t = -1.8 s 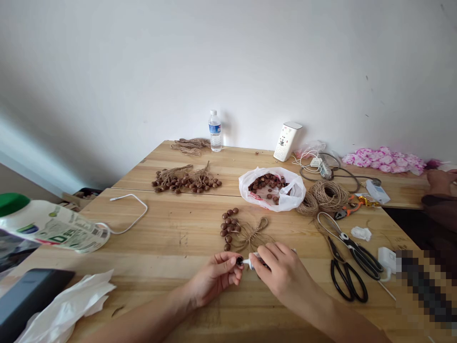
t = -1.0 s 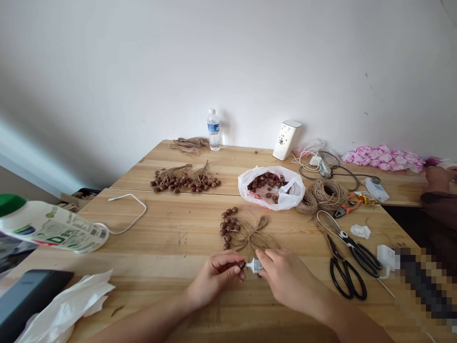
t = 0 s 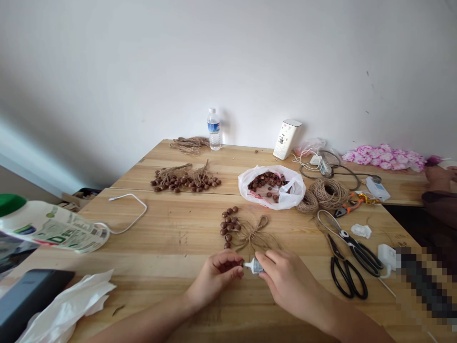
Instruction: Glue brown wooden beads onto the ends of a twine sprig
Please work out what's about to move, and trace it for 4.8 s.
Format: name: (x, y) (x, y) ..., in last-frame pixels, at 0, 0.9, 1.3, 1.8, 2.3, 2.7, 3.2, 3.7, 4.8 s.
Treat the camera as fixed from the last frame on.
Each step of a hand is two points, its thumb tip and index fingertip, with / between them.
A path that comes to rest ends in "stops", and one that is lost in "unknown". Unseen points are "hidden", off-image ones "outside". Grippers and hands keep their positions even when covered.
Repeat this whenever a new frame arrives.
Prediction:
left hand: (243, 269)/(243, 264) (242, 265)/(243, 261) (241, 263)/(243, 263) (239, 260)/(242, 259) (237, 262)/(241, 259) (236, 262)/(241, 258) (238, 264)/(242, 261) (239, 264)/(242, 261) (241, 267)/(244, 265)
right hand: (265, 272)/(255, 260) (266, 262)/(253, 256) (267, 262)/(253, 255) (267, 263)/(253, 256) (262, 272)/(254, 263) stops

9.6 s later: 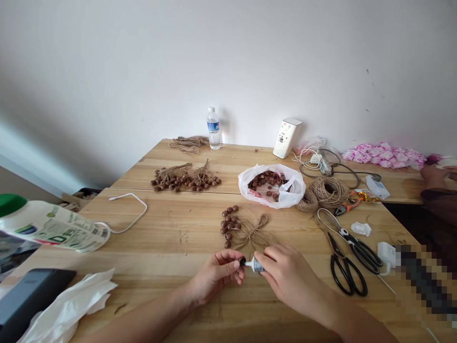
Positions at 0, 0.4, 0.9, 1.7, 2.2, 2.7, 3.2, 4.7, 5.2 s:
glue tube: (259, 265) (261, 264) (263, 258) (292, 202) (302, 224) (310, 238) stops
brown wooden bead half: (242, 261) (241, 260) (241, 263) (241, 260) (237, 253) (234, 250) (236, 256) (239, 257) (240, 260)
left hand: (241, 264)/(243, 259) (239, 262)/(242, 257) (240, 264)/(243, 260) (238, 260)/(241, 260) (236, 253)/(238, 254) (232, 249)/(235, 251) (237, 254)/(237, 260) (236, 253)/(241, 257) (237, 256)/(243, 261)
right hand: (265, 269)/(255, 260) (266, 268)/(255, 258) (268, 263)/(257, 251) (291, 204)/(287, 196) (305, 225)/(301, 219) (261, 254)/(257, 258) (253, 238)/(249, 241) (268, 241)/(262, 249) (253, 252)/(240, 247)

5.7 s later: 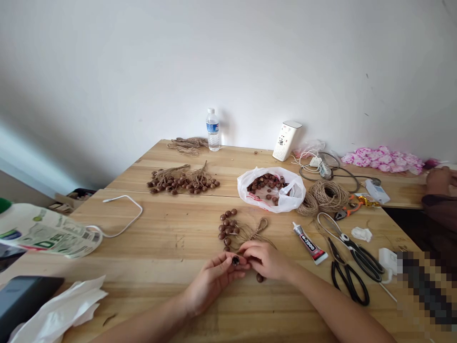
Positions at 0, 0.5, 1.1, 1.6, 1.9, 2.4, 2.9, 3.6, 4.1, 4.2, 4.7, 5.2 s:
brown wooden bead half: (260, 277) (260, 277) (260, 277) (260, 277) (260, 277) (260, 277) (260, 277) (260, 277) (260, 277) (260, 277) (259, 275) (254, 258)
left hand: (232, 258)/(241, 259) (232, 260)/(239, 256) (233, 259)/(235, 246) (236, 259)/(238, 251) (237, 258)/(238, 254) (238, 260)/(240, 256) stops
right hand: (249, 261)/(242, 264) (249, 254)/(247, 256) (247, 251)/(246, 254) (245, 254)/(245, 254) (244, 256)/(244, 259) (245, 259)/(245, 254) (245, 259)/(244, 253) (246, 260)/(243, 255) (255, 244)/(253, 247) (259, 256)/(258, 258) (260, 280)/(255, 278) (259, 261)/(254, 254)

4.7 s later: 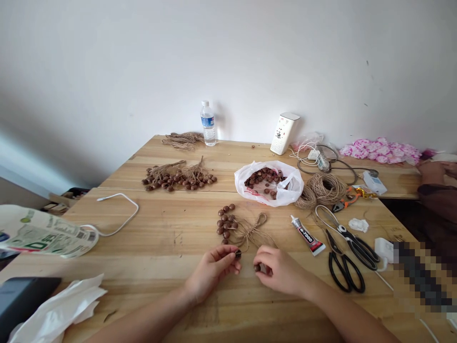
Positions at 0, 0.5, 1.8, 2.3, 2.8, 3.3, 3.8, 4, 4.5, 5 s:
brown wooden bead half: (258, 268) (252, 252) (240, 260) stops
left hand: (236, 254)/(238, 251) (237, 255)/(239, 251) (241, 259)/(242, 257) (242, 262)/(240, 256) (240, 259)/(241, 253) (241, 260)/(242, 256) (240, 261)/(244, 259) (241, 259)/(245, 258) (243, 260)/(242, 253) (242, 260)/(238, 250)
right hand: (258, 272)/(253, 271) (257, 255)/(252, 248) (241, 262)/(240, 266) (243, 263)/(238, 263) (240, 261)/(241, 258) (239, 262)/(244, 263) (237, 261)/(245, 266) (237, 260)/(245, 267) (239, 259)/(243, 262) (240, 260)/(241, 260)

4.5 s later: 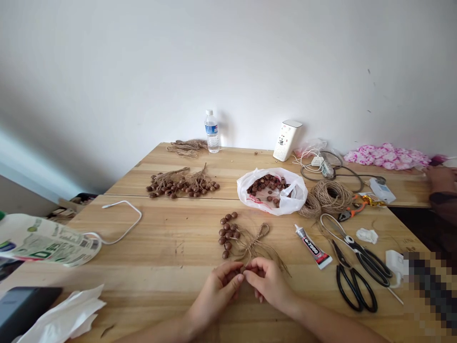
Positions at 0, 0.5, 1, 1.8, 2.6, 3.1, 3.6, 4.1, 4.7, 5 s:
left hand: (245, 273)/(245, 265) (244, 273)/(240, 261) (245, 275)/(242, 262) (249, 279)/(245, 268) (247, 280)/(231, 284) (249, 278)/(245, 269) (248, 278)/(251, 273) (249, 276)/(252, 277) (247, 273)/(249, 273) (244, 269)/(247, 267)
right hand: (241, 272)/(245, 275) (242, 272)/(243, 272) (242, 275)/(244, 274) (245, 280)/(247, 281) (244, 281)/(249, 283) (245, 279)/(247, 279) (244, 278)/(247, 275) (242, 276)/(249, 277) (242, 273)/(246, 276) (245, 274)/(244, 273)

